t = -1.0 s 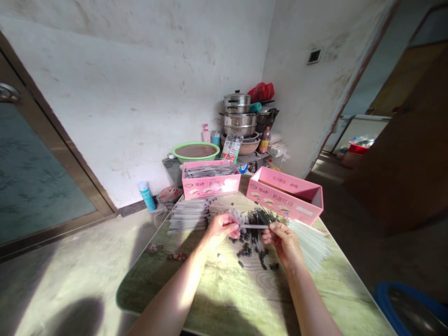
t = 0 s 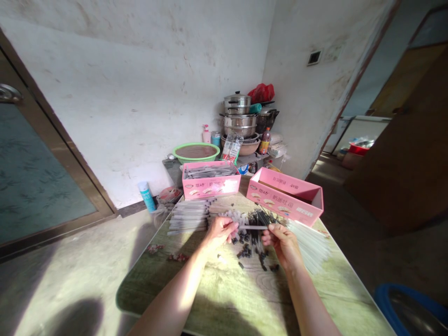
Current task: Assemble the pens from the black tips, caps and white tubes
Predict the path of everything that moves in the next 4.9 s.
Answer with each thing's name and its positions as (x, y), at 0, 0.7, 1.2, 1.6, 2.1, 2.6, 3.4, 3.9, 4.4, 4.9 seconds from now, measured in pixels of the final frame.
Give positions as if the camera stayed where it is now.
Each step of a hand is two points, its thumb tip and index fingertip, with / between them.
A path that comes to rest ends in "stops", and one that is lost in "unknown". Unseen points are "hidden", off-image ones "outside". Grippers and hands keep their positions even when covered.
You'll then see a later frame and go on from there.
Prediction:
white pen tube: (256, 228) (257, 228) (260, 225) (276, 230) (274, 222) (272, 229) (264, 233) (253, 236) (223, 229) (197, 223)
left hand: (242, 222)/(235, 233) (244, 229)/(237, 226) (241, 227)/(237, 222) (238, 236)/(240, 242) (235, 237)/(238, 241) (246, 234)/(245, 234) (251, 238)/(247, 238) (248, 241)/(249, 241) unknown
right hand: (268, 226)/(269, 229) (268, 226)/(270, 229) (271, 224)/(273, 228) (275, 227)/(276, 224) (270, 228)/(269, 227) (261, 230)/(264, 231) (255, 234)/(257, 235) (251, 235)/(253, 238) (260, 228)/(258, 228) (259, 228)/(256, 229)

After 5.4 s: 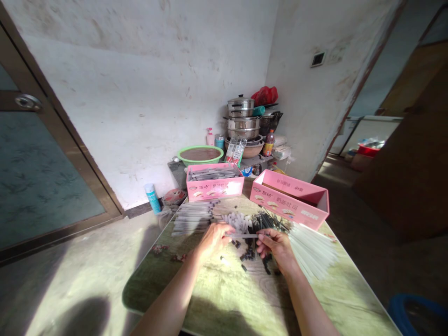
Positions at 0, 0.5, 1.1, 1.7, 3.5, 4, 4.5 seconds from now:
white pen tube: (243, 236) (246, 239) (204, 230) (191, 225) hidden hidden hidden
white pen tube: hidden hidden hidden hidden (280, 253) (277, 250) (273, 246)
left hand: (230, 240)/(236, 235) (230, 241)/(239, 238) (219, 231)/(224, 232) (183, 226)/(188, 224) (263, 240)/(262, 234) (257, 237)/(256, 227) (251, 235)/(255, 227)
right hand: (258, 234)/(259, 236) (259, 234)/(262, 244) (260, 231)/(258, 231) (264, 229)/(262, 230) (278, 242)/(281, 247) unknown

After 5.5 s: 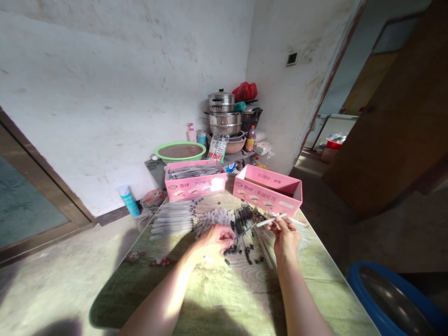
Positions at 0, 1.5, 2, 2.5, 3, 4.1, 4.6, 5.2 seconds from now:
white pen tube: (270, 220) (257, 221) (250, 222) stops
left hand: (232, 244)/(233, 243) (228, 239)/(228, 241) (232, 224)/(230, 225) (234, 226)/(229, 228) stops
right hand: (276, 216)/(280, 218) (261, 219)/(264, 222) (256, 219)/(259, 223) (254, 219)/(257, 222) stops

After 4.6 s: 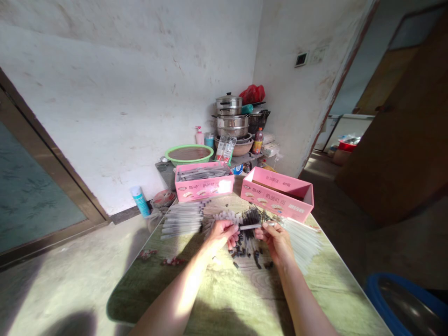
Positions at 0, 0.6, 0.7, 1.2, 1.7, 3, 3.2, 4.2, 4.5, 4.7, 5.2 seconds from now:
white pen tube: (255, 226) (256, 227) (255, 227) (255, 226) (256, 227) (259, 227) (259, 227) (259, 244) (257, 247) stops
translucent pen cap: hidden hidden hidden hidden hidden hidden hidden (227, 229) (231, 227) (231, 227) (236, 232)
left hand: (243, 225)/(237, 234) (244, 228)/(236, 231) (244, 228)/(237, 230) (243, 228)/(238, 232) (243, 228)/(238, 232) (227, 232)/(228, 231) (221, 231)/(227, 231) (236, 234)/(230, 228) (234, 230)/(230, 227) (234, 229)/(230, 226) (240, 231)/(236, 231)
right hand: (262, 223)/(264, 226) (261, 224)/(264, 226) (262, 223)/(264, 226) (261, 226)/(263, 226) (261, 225)/(264, 226) (264, 223)/(267, 227) (264, 223)/(267, 227) (254, 225)/(249, 233) (248, 232)/(246, 241) (248, 233)/(245, 243) (245, 238)/(247, 246)

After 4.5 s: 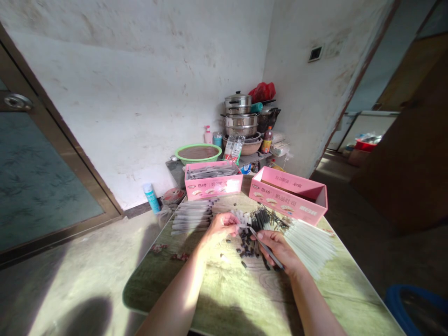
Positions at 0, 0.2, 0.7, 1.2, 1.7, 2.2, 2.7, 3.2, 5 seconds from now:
white pen tube: (266, 247) (266, 248) (264, 250) (264, 251) (262, 251) (194, 214) (193, 218) hidden hidden
translucent pen cap: (239, 226) (240, 226) (245, 232) (246, 235) (245, 236) hidden hidden hidden hidden
left hand: (243, 229)/(238, 226) (243, 228)/(239, 226) (249, 231)/(244, 231) (249, 233)/(245, 234) (252, 245)/(257, 239) (192, 214)/(195, 214) (185, 219)/(188, 218) (189, 216)/(192, 213) (246, 238)/(254, 242)
right hand: (257, 232)/(254, 241) (257, 233)/(254, 243) (254, 238)/(256, 246) (255, 240)/(260, 249) (254, 240)/(259, 250) (269, 224)/(269, 235) (270, 224)/(268, 232) unknown

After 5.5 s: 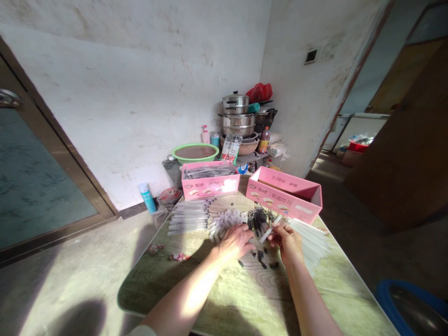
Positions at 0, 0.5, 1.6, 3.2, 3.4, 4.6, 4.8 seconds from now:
white pen tube: (271, 229) (271, 229) (279, 224) (278, 225) (279, 224) (262, 225) (261, 225)
left hand: (256, 246)/(257, 249) (243, 238)/(252, 235) (237, 229)/(240, 226) (234, 231)/(237, 232) (234, 239)/(240, 238) (246, 227)/(241, 226) (247, 228)/(242, 227)
right hand: (272, 223)/(274, 228) (271, 223)/(274, 228) (283, 220)/(286, 225) (279, 222)/(282, 226) (280, 222)/(282, 224) (267, 224)/(268, 225) (267, 224)/(267, 225)

